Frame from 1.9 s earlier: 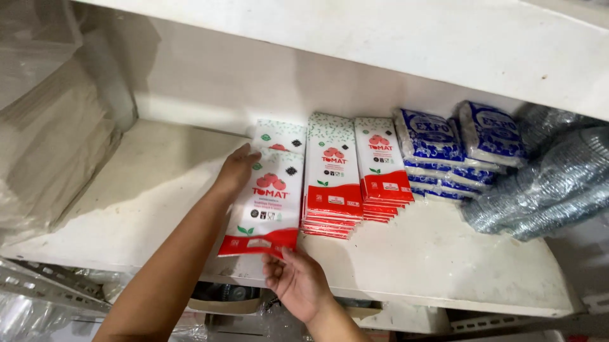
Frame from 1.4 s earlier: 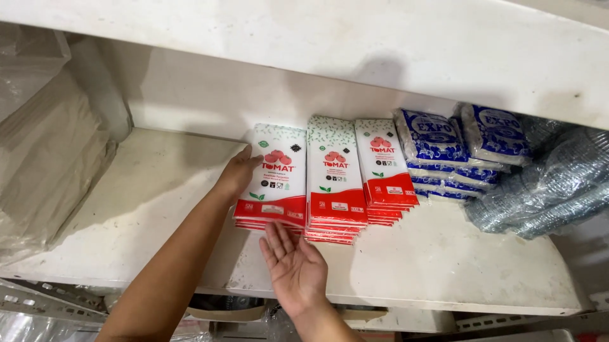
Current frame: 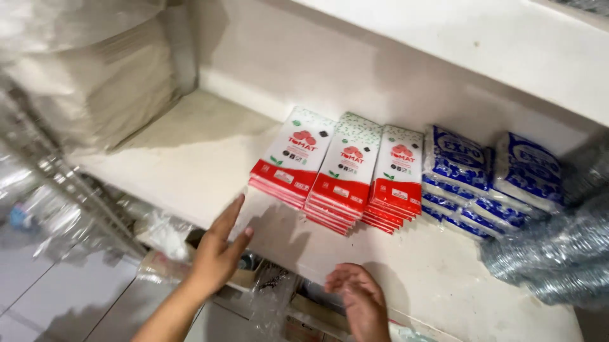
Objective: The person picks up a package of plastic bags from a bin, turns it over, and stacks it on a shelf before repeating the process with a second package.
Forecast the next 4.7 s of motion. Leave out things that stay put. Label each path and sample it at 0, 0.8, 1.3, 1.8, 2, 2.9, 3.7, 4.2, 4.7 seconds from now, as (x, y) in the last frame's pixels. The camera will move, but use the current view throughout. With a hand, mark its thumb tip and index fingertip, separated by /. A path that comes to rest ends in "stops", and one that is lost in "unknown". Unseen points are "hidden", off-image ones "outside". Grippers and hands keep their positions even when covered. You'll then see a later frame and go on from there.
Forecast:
left hand: (249, 229)/(241, 196) outside outside outside outside outside outside unknown
right hand: (348, 283)/(337, 267) outside outside outside outside outside outside outside outside

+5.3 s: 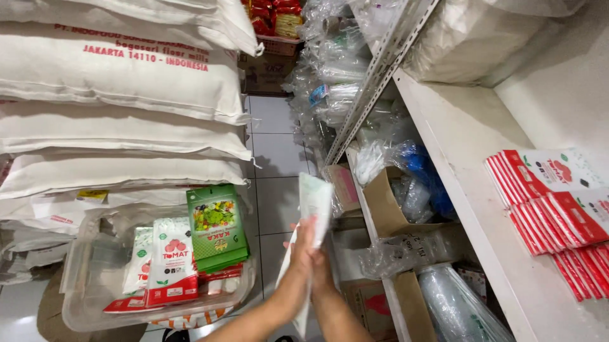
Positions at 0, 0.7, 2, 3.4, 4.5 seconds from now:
white and red Tomat plastic bag pack: (308, 249) (399, 284) (484, 212) (563, 197) (530, 159)
left hand: (309, 258)/(310, 227) (430, 330)/(431, 268) (494, 167)/(497, 174) (542, 178)/(539, 170) (313, 240)/(319, 239)
right hand: (313, 253)/(304, 219) (440, 280)/(396, 241) (469, 267)/(456, 257) (542, 260)/(539, 251) (409, 268)/(403, 260)

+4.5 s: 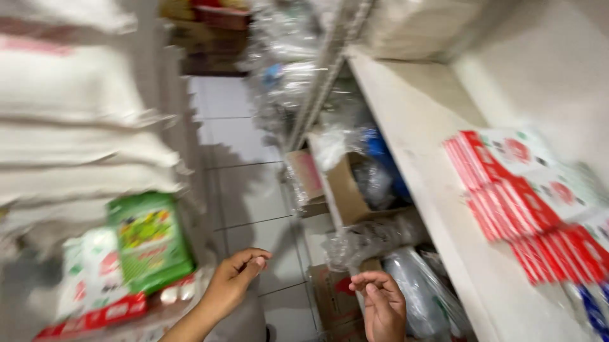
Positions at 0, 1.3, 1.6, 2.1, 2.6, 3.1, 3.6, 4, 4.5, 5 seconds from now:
white and red Tomat plastic bag pack: (108, 274) (119, 269) (125, 274) (91, 284) outside outside (23, 290) (80, 273) (236, 270) (305, 307)
left hand: (262, 262)/(271, 260) (114, 251)/(117, 235) (116, 254)/(117, 233) (81, 263)/(80, 252) outside outside/(24, 226) outside/(84, 230) (66, 244)/(135, 229) outside/(283, 314) outside/(345, 295)
right hand: (372, 287)/(366, 277) (144, 312)/(154, 291) (153, 311)/(160, 300) (128, 307)/(130, 301) (55, 332)/(54, 315) outside outside (55, 302)/(124, 222) (302, 274)/(233, 223) (327, 313)/(290, 258)

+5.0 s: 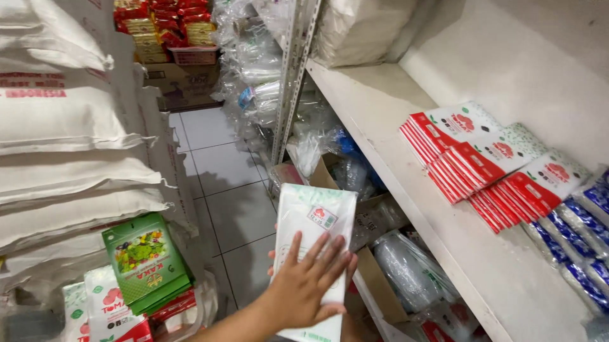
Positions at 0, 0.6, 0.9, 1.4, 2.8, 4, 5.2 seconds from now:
white and red Tomat plastic bag pack: (313, 258) (369, 260) (368, 243) (393, 192) (460, 150) (450, 121) (450, 121)
left hand: (346, 304)/(345, 248) (381, 285)/(372, 258) (363, 218)/(369, 221) (395, 149)/(398, 155) (471, 116)/(464, 117) (297, 213)/(303, 207) (105, 298)/(112, 292)
right hand: (334, 265)/(294, 232) (366, 262)/(383, 233) (374, 268)/(388, 237) (403, 233)/(394, 229) (444, 169)/(451, 159) (379, 218)/(373, 204) (180, 330)/(176, 330)

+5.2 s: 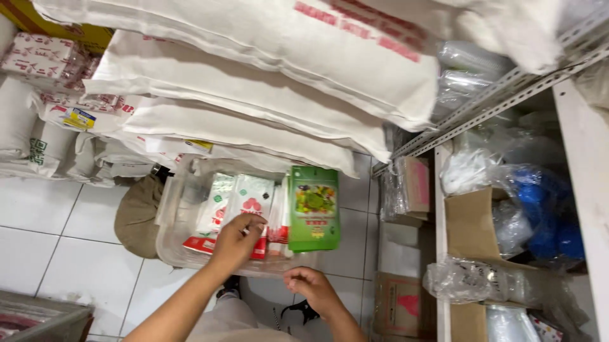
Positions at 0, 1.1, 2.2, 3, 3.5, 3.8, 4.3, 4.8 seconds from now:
white and red Tomat plastic bag pack: (249, 211) (251, 219) (283, 243) (439, 302) (509, 308) (579, 341) outside outside
left hand: (260, 228)/(264, 223) (244, 194)/(241, 182) (212, 231)/(310, 195) (365, 241)/(414, 239) (459, 278)/(457, 245) outside outside/(593, 325) outside/(584, 307)
right hand: (293, 282)/(287, 277) (262, 252)/(267, 243) (322, 281)/(322, 255) (385, 260)/(416, 206) (497, 299)/(468, 231) (584, 321)/(515, 255) (564, 327)/(505, 270) (572, 339)/(571, 298)

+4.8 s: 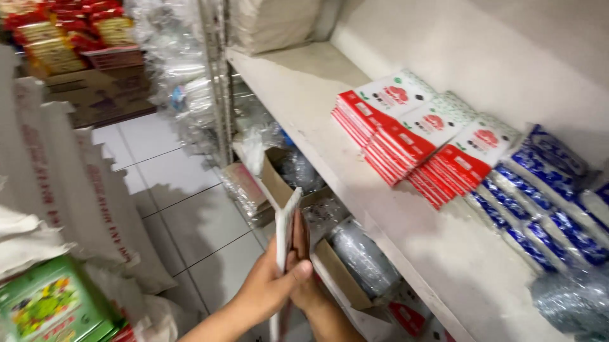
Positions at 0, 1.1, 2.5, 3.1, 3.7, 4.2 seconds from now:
white and red Tomat plastic bag pack: (284, 261) (382, 115) (412, 113) (378, 99) (378, 99) hidden
left hand: (300, 262)/(290, 221) (388, 98)/(383, 106) (394, 116)/(395, 113) (268, 178)/(277, 166) (171, 262)/(187, 248) (99, 321)/(113, 320)
right hand: (291, 252)/(298, 216) (371, 185)/(360, 186) (368, 181)/(370, 167) (332, 213)/(323, 202) (232, 246)/(220, 238) (141, 310)/(132, 314)

